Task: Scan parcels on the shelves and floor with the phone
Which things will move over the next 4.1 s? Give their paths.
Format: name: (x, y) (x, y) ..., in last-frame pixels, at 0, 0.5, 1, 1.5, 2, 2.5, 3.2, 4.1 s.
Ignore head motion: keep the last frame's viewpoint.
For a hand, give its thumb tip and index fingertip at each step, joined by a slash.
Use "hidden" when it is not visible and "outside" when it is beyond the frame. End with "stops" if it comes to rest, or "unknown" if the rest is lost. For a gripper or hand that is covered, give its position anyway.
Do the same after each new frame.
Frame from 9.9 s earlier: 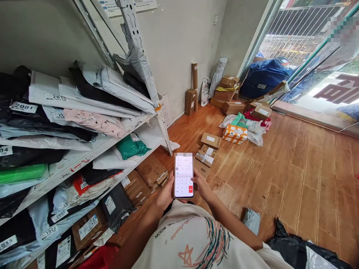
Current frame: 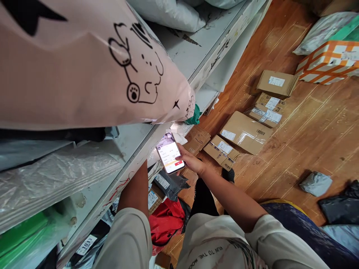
smartphone: (169, 152) (183, 160) (226, 170) (191, 122) (175, 119) (176, 121) (191, 122) (222, 136)
white plastic mailer: hidden hidden hidden (177, 128) (177, 127) (178, 128) (178, 128) (184, 126)
right hand: (175, 159)/(169, 146) (191, 186)/(186, 152) (235, 190)/(226, 160) (199, 120)/(190, 120) (178, 112)/(173, 115) (179, 112)/(173, 115) (198, 135)/(191, 117) (227, 152)/(224, 131)

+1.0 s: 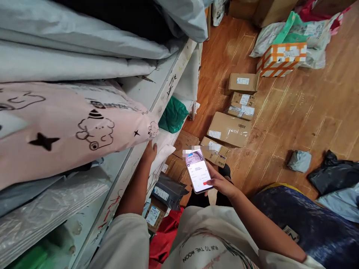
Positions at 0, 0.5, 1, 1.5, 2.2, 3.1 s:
smartphone: (198, 170) (167, 135) (155, 135) (156, 136) (167, 135) (193, 142)
right hand: (205, 184)/(199, 161) (173, 132)/(167, 133) (157, 128)/(153, 131) (157, 129)/(153, 132) (174, 146)/(167, 131) (197, 155)/(194, 137)

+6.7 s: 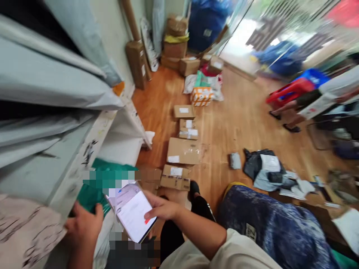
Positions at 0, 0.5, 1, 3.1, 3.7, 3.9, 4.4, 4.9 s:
smartphone: (131, 209) (137, 183) (107, 178) (107, 180) (136, 180) (154, 180) (215, 194) (274, 215)
green plastic mailer: hidden (108, 184) (110, 179) hidden (107, 183) (107, 182) (113, 173) (102, 182)
right hand: (143, 225)/(132, 198) (145, 183)/(137, 176) (108, 170)/(102, 175) (113, 189)/(104, 174) (146, 191)/(137, 174) (165, 192)/(154, 174) (228, 198)/(211, 184) (295, 231)/(264, 201)

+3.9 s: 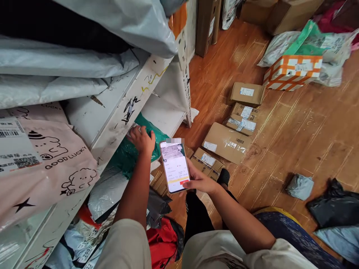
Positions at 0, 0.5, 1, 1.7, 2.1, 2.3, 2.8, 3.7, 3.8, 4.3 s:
smartphone: (176, 166) (256, 223) outside hidden hidden hidden hidden hidden hidden hidden
green plastic mailer: (137, 146) (145, 139) (136, 142) stops
left hand: (153, 133)/(148, 128) (152, 131)/(146, 124) (258, 268)/(245, 233) unknown
right hand: (184, 187)/(178, 158) (283, 249)/(250, 204) unknown

